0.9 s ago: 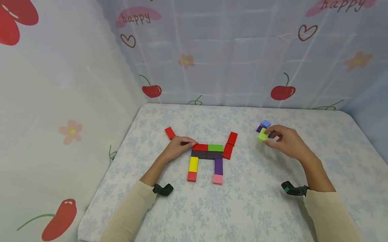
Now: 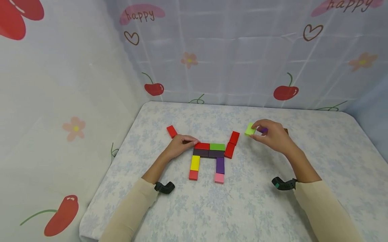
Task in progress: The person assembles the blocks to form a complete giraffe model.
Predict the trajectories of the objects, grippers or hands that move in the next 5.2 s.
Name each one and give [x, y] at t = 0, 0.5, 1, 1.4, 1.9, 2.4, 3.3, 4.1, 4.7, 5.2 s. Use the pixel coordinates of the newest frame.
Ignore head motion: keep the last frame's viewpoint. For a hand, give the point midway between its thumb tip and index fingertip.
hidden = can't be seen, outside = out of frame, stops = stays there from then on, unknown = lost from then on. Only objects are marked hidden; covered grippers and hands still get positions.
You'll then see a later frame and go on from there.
lime green rectangular block: [250, 130] [243, 124] [242, 123] [241, 125] stops
right hand: [254, 133] [246, 128] [244, 126] [243, 127] [243, 128] [243, 127] [253, 122] [261, 125] [268, 128] [264, 132]

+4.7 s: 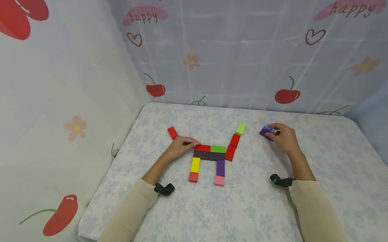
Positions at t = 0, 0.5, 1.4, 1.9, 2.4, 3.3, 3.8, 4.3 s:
purple rectangular block: [267, 133] [263, 137] [258, 136] [252, 117] [248, 119] [244, 121] stops
right hand: [270, 131] [265, 134] [258, 137] [252, 118] [251, 116] [246, 120] [250, 116] [269, 122]

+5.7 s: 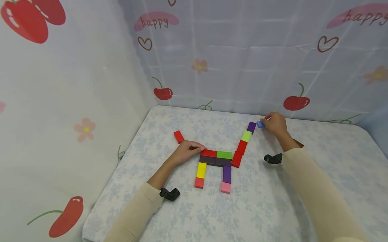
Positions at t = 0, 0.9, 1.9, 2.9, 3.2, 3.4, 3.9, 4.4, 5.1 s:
small light blue block: [261, 124] [253, 120] stops
brown trapezoid block: [299, 144] [299, 144] [299, 144] [299, 144] [292, 144] [290, 145] [276, 136] [271, 130] [263, 123]
right hand: [264, 120] [257, 119] [260, 118] [295, 142] [295, 145] [292, 145] [279, 136] [274, 130] [266, 123]

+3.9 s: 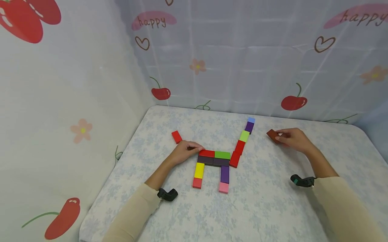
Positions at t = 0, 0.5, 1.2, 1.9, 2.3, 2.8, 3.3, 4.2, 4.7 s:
brown trapezoid block: [274, 136] [269, 129] [261, 123] stops
right hand: [277, 136] [272, 129] [264, 123] [263, 122] [265, 121] [265, 122] [265, 122] [267, 118] [258, 122]

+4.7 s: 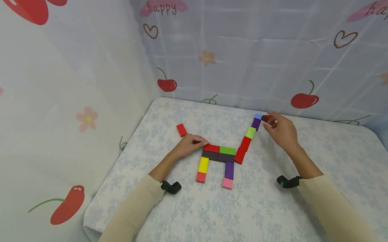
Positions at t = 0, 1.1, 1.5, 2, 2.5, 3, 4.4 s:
left hand: [210, 144] [210, 144] [210, 144] [210, 145] [209, 145] [210, 144] [186, 129]
right hand: [267, 119] [272, 117] [270, 119] [271, 119] [238, 146] [231, 162] [232, 162]

